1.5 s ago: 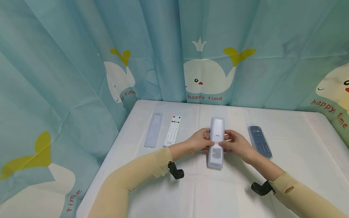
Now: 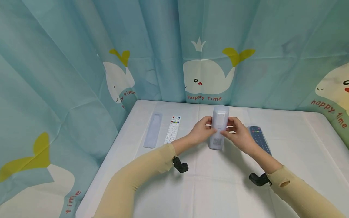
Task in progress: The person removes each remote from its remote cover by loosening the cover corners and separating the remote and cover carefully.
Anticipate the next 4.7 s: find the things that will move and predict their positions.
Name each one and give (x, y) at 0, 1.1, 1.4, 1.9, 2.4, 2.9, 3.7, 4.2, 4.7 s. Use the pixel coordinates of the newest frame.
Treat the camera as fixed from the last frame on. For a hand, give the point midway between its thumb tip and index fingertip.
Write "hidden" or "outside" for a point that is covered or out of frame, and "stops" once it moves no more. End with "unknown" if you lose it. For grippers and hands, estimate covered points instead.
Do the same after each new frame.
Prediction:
left hand: (216, 124) (217, 120) (217, 120) (217, 120) (217, 120) (218, 120) (218, 121) (218, 119) (215, 111)
right hand: (224, 126) (227, 111) (227, 111) (228, 111) (225, 111) (224, 115) (226, 116) (223, 116) (223, 117)

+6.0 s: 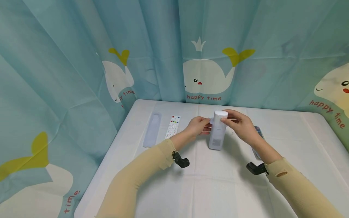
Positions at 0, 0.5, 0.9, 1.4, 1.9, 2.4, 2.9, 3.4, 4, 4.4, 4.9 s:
left hand: (211, 121) (212, 120) (211, 125) (211, 126) (214, 127) (214, 124) (222, 125) (225, 125) (222, 132) (221, 133) (210, 123)

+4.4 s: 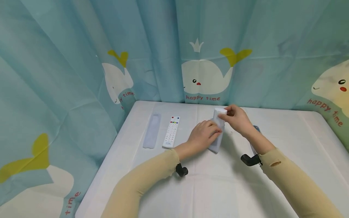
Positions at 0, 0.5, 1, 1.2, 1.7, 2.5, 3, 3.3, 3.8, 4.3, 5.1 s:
left hand: (220, 133) (209, 123) (210, 124) (209, 130) (209, 130) (222, 128) (223, 137) (218, 133) (209, 129) (208, 132) (211, 133)

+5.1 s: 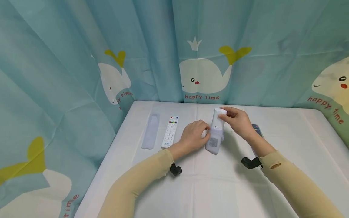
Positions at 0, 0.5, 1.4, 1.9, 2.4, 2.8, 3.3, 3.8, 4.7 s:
white remote with QR label: (216, 131) (216, 131) (216, 131) (215, 131) (215, 131) (217, 127) (218, 123) (218, 124) (218, 126)
translucent silicone remote cover: (214, 140) (216, 142) (214, 141) (213, 141) (214, 141) (215, 138) (215, 133) (216, 135) (217, 137)
left hand: (210, 132) (222, 134) (209, 134) (205, 136) (205, 138) (206, 137) (210, 131) (213, 133) (217, 135)
right hand: (220, 112) (218, 111) (218, 111) (218, 111) (218, 111) (220, 108) (224, 103) (223, 104) (222, 107)

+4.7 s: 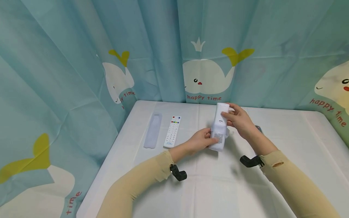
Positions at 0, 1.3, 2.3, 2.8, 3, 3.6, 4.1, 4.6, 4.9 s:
translucent silicone remote cover: (219, 137) (220, 139) (218, 141) (218, 141) (218, 142) (218, 143) (218, 144) stops

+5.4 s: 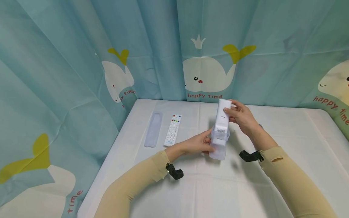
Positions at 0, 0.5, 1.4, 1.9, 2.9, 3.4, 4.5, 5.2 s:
translucent silicone remote cover: (219, 145) (217, 145) (217, 147) (217, 146) (217, 149) (215, 147) (214, 149) (211, 150)

